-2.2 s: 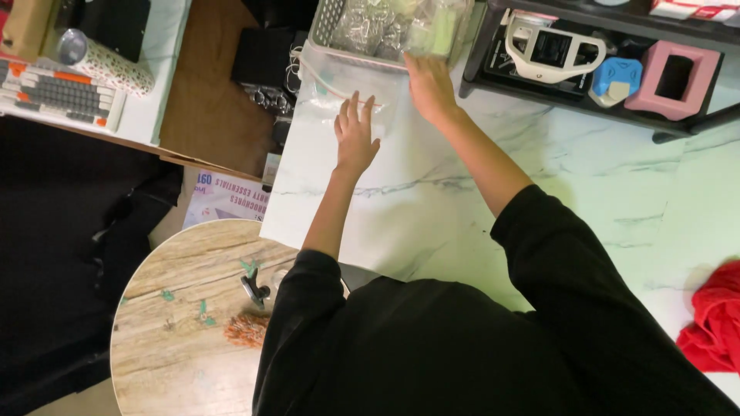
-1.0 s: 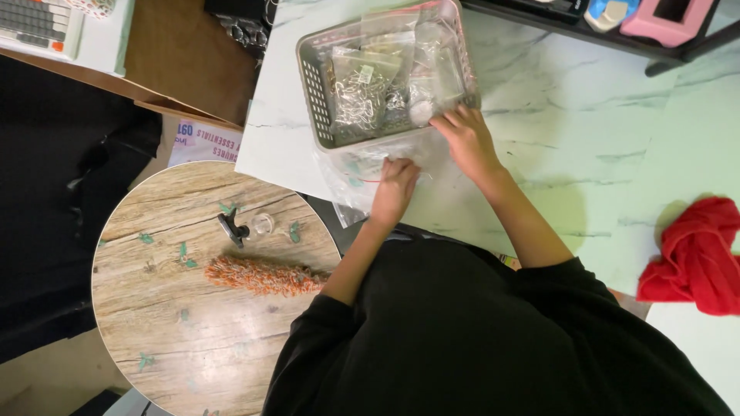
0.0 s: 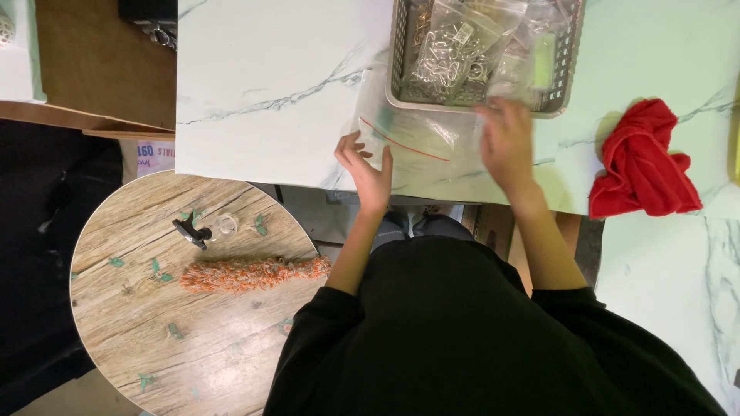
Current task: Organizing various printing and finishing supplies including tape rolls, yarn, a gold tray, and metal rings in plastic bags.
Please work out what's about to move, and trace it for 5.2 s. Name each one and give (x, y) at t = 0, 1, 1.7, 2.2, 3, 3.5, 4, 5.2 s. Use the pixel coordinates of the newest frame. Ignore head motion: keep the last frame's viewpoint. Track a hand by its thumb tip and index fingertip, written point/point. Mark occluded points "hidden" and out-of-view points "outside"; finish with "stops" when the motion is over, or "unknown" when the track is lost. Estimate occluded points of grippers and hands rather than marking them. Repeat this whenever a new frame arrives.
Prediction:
gray perforated plastic basket: (483, 49) (496, 39) stops
clear zip bag with red seal: (416, 136) (408, 147) (405, 146) (401, 97) (437, 113) (460, 92) (482, 113) (433, 103)
printed clear bag with teal label: (399, 141) (326, 115) (292, 58) (285, 90) stops
pale yellow-green rectangular packet: (542, 60) (542, 60) (542, 60) (542, 60) (542, 60) (542, 60) (542, 60) (443, 97)
left hand: (388, 149)/(358, 130) (274, 124)/(280, 116) (306, 99)/(316, 103) (355, 133)/(363, 134) (410, 115)/(392, 93) (490, 126)/(474, 109) (479, 113)/(476, 115) (501, 106)/(500, 61)
right hand: (487, 127)/(480, 107) (424, 134)/(424, 126) (408, 160)/(409, 142) (426, 120)/(427, 123) (457, 127)/(450, 124) (483, 129)/(485, 130) (520, 111)/(532, 117) (552, 34)/(557, 20)

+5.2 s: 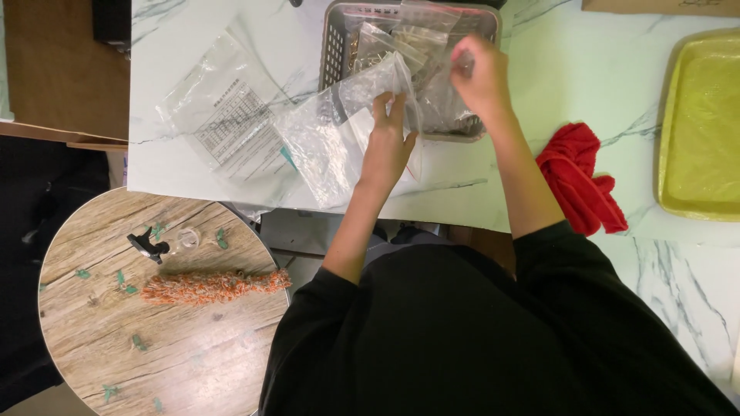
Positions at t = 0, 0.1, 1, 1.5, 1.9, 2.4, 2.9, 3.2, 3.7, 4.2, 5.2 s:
clear zip bag with red seal: (345, 133) (346, 128) (337, 113) (346, 110) (350, 110) (351, 118) (348, 117) (352, 117) (343, 116) (349, 115) (368, 118)
pale yellow-green rectangular packet: (363, 125) (364, 121) (348, 104) (350, 103) (351, 104) (351, 108) (350, 105) (350, 107) (345, 106) (343, 113) (340, 127)
small clear packet of supplies: (453, 87) (457, 81) (410, 91) (399, 103) (402, 103) hidden hidden hidden hidden hidden hidden
small clear packet of supplies: hidden hidden hidden hidden (450, 96) (441, 97) (456, 82) (422, 107) (401, 104) hidden hidden
left hand: (413, 135)/(403, 93) (416, 129)/(402, 85) (410, 130)/(385, 71) (406, 133)/(382, 68) (401, 137)/(384, 73) (405, 141)/(389, 81) (401, 138)/(394, 82) (404, 135)/(389, 77) (395, 131)/(377, 72) (401, 140)/(403, 86) (404, 138)/(389, 81)
right hand: (457, 67)/(457, 56) (461, 60)/(465, 48) (413, 86)/(417, 56) (419, 119)/(408, 82) (447, 115)/(448, 59) (436, 132)/(437, 73) (449, 95)/(466, 64) (411, 112)/(419, 82) (408, 120)/(407, 83) (398, 115)/(395, 98) (441, 100)/(436, 55)

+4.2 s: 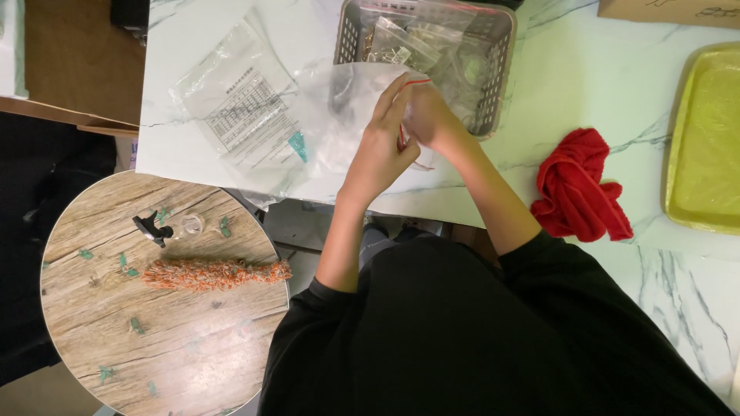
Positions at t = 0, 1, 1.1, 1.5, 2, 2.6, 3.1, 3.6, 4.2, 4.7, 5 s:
clear zip bag with red seal: (356, 116) (374, 119) (374, 120) (368, 117) (374, 120) (369, 122) (368, 127) (367, 125) (362, 131) (377, 134) (379, 134)
small clear packet of supplies: hidden (461, 92) (458, 94) (453, 110) (414, 117) hidden hidden hidden hidden hidden hidden
small clear packet of supplies: hidden hidden hidden hidden (470, 113) (457, 103) (455, 106) (453, 66) (407, 126) hidden hidden
left hand: (407, 143)/(410, 89) (409, 141)/(397, 84) (408, 141)/(396, 83) (413, 141)/(396, 79) (406, 140)/(379, 75) (405, 144)/(378, 79) (405, 147)/(379, 84) (405, 145)/(380, 84) (405, 144)/(386, 75) (413, 148)/(402, 83) (415, 148)/(402, 82)
right hand: (404, 118)/(402, 101) (447, 105)/(445, 61) (455, 102)/(451, 68) (439, 105)/(440, 75) (460, 69)/(447, 63) (462, 129)/(457, 67) (461, 133)/(463, 88) (438, 94)/(459, 49) (405, 137)/(416, 130) (485, 108)/(463, 97) (475, 108)/(459, 98)

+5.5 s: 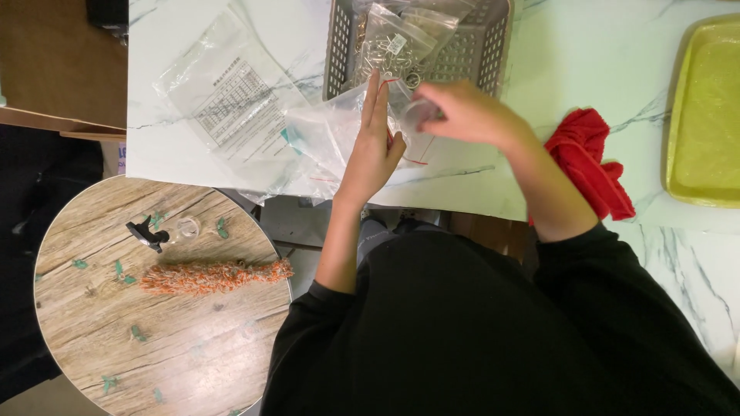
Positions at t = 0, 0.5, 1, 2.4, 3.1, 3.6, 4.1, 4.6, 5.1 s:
clear zip bag with red seal: (361, 133) (377, 147) (406, 140) (429, 151) (431, 155) (439, 156) (437, 155) (439, 153) (428, 157)
left hand: (396, 142)/(384, 82) (383, 98)/(375, 78) (334, 110)/(348, 88) (359, 130)/(353, 115) (455, 141)/(458, 127) (471, 141)/(469, 134) (451, 135)/(450, 129) (455, 140)/(455, 132) (387, 142)/(380, 122)
right hand: (421, 127)/(417, 104) (417, 178)/(421, 154) (463, 146)/(466, 142) (513, 125)/(518, 113) (489, 138)/(497, 119) (485, 137)/(492, 118) (481, 135)/(488, 107) (471, 139)/(476, 127) (442, 141)/(449, 124)

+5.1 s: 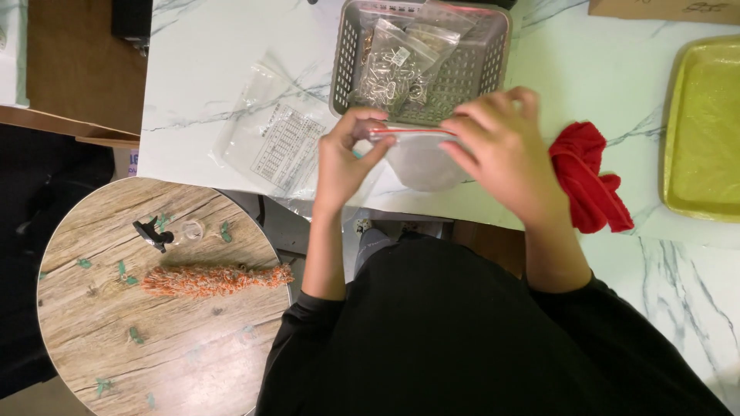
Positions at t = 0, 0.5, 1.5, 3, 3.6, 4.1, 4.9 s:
clear zip bag with red seal: (430, 155) (422, 162) (421, 164) (440, 162) stops
left hand: (391, 140)/(385, 120) (389, 150)/(377, 119) (400, 147)/(378, 138) (429, 137)/(430, 132) (450, 143)/(446, 135) (458, 142)/(453, 136) (412, 181)/(408, 149)
right hand: (444, 139)/(452, 122) (415, 150)/(425, 143) (418, 151)/(425, 144) (453, 139)/(463, 134) (468, 137)/(476, 137) (476, 137)/(489, 134) (500, 158)/(502, 122)

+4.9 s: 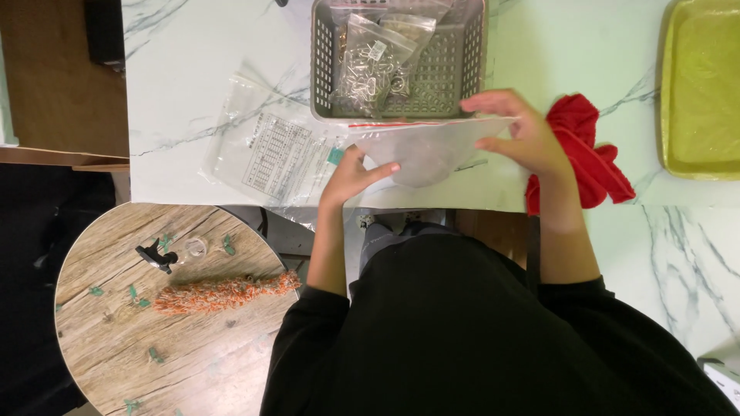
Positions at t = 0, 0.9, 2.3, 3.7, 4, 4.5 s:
clear zip bag with red seal: (425, 148) (496, 182) (493, 150) (483, 133) (481, 134) (491, 136)
pale yellow-green rectangular packet: hidden (476, 160) hidden (460, 157) (461, 160) (468, 146)
left hand: (398, 172)/(391, 140) (445, 184)/(458, 173) (451, 154)/(454, 148) (432, 149)/(432, 158) (430, 148)/(431, 155) (444, 145)/(442, 142)
right hand: (482, 138)/(480, 101) (512, 201)/(511, 153) (542, 162)/(532, 165) (527, 162)/(515, 170) (526, 156)/(517, 163) (538, 145)/(539, 135)

